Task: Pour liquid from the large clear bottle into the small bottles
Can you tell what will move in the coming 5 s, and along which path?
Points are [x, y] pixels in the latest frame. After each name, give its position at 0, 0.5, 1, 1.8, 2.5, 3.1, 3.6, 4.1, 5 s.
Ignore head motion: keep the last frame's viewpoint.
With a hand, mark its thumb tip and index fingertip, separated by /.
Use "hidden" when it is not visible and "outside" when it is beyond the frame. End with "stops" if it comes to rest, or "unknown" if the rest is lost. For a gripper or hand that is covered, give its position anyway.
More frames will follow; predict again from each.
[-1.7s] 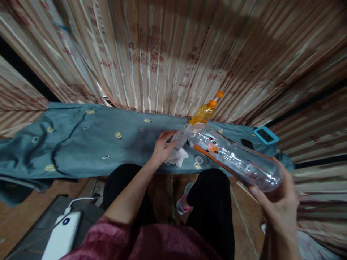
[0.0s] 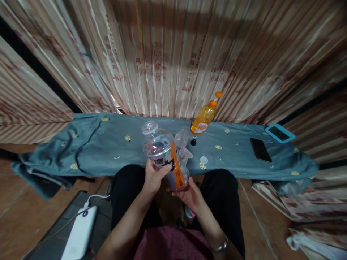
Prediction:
large clear bottle with orange label: [167, 157] [149, 125] [159, 128] [163, 127] [162, 131] [159, 131] [161, 131] [159, 130] [153, 128]
white bottle cap: [204, 160] [204, 160] [204, 160] [174, 113] [167, 114] [166, 116] [167, 114] [158, 109] [151, 109]
left hand: [169, 163]/[163, 153] [162, 132]/[140, 119] [166, 136]/[152, 124] [167, 136]/[154, 122] stops
right hand: [184, 176]/[174, 176] [207, 163]/[212, 157] [201, 160]/[205, 155] [170, 118]/[173, 113] [173, 120]/[165, 116] [164, 118]/[170, 117] [166, 121]/[169, 116] [156, 117]/[160, 111] [189, 146]/[191, 141]

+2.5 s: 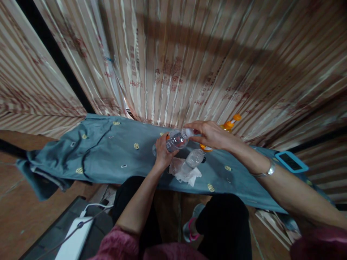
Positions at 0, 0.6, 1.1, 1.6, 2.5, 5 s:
large clear bottle with orange label: [173, 143] [170, 143] [172, 142] [170, 142] [167, 140] [167, 140]
white bottle cap: [189, 133] [185, 132] [185, 130] [176, 124] [169, 122] [169, 122]
black bottle cap: [204, 160] [204, 160] [204, 160] [204, 160] [203, 158] [201, 150]
right hand: [190, 137]/[182, 131] [180, 133]/[185, 132] [182, 135]/[184, 130] [172, 130]/[176, 124] [198, 162]/[200, 156] [196, 156]/[199, 150]

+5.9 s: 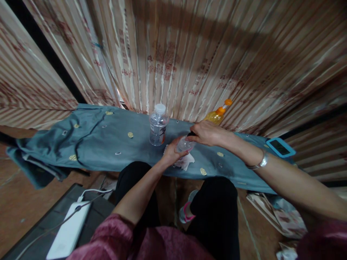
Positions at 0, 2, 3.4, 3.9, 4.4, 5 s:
black bottle cap: [191, 134] [184, 133] [190, 135] [195, 138] [197, 137] [193, 137]
white tissue: [183, 160] [190, 137] [194, 133] [199, 142] [201, 148] [200, 142]
left hand: [189, 153]/[186, 139] [185, 151]/[182, 137] [189, 151]/[184, 140] [187, 162]/[185, 143] [186, 156]/[188, 142] [190, 157]/[183, 140]
right hand: [187, 141]/[192, 136] [190, 143]/[192, 135] [185, 131]/[186, 128] [185, 140]/[191, 136] [185, 149]/[187, 145] [186, 141]/[188, 138]

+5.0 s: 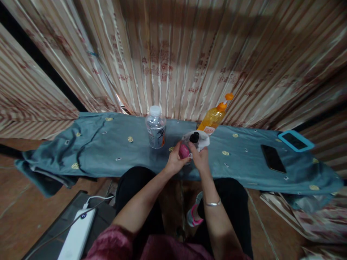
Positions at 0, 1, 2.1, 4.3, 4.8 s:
small clear bottle with pink label: [188, 148] [189, 148] [189, 145] [195, 149] [210, 140]
black bottle cap: [194, 137] [194, 137] [194, 136] [196, 138] [218, 127]
white tissue: [201, 142] [200, 153] [189, 151] [183, 152] [189, 157]
right hand: [187, 142]/[188, 138] [188, 151]/[191, 149] [179, 155]/[191, 142] [185, 154]/[190, 149] [204, 142]/[206, 139]

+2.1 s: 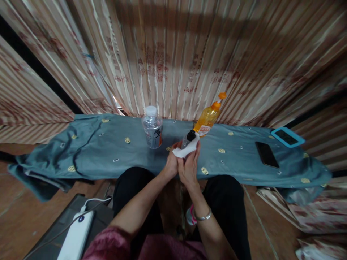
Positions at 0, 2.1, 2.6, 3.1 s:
small clear bottle with pink label: [185, 144] [191, 148] [206, 139] [206, 134]
black bottle cap: [191, 135] [193, 137] [214, 126] [215, 121]
white tissue: [186, 149] [181, 151] [187, 156] [187, 156]
left hand: [185, 152]/[184, 143] [192, 158]/[181, 137] [185, 154]/[180, 139] [184, 158]/[183, 145]
right hand: [177, 154]/[188, 141] [183, 153]/[187, 148] [201, 141]/[203, 138] [204, 137]/[205, 135]

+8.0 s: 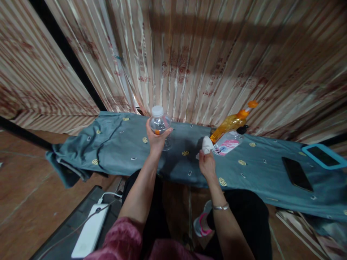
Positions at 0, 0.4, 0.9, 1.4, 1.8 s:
large clear bottle with orange label: [167, 133] [162, 129] [157, 129] stops
white bottle cap: [163, 113] [161, 112] [155, 113] stops
white tissue: [206, 147] [177, 146] [206, 154] [172, 156] [204, 154]
right hand: [195, 151]/[199, 147] [165, 155]/[168, 147] [195, 163]/[197, 155] [164, 173]/[163, 162] [194, 164]/[196, 155]

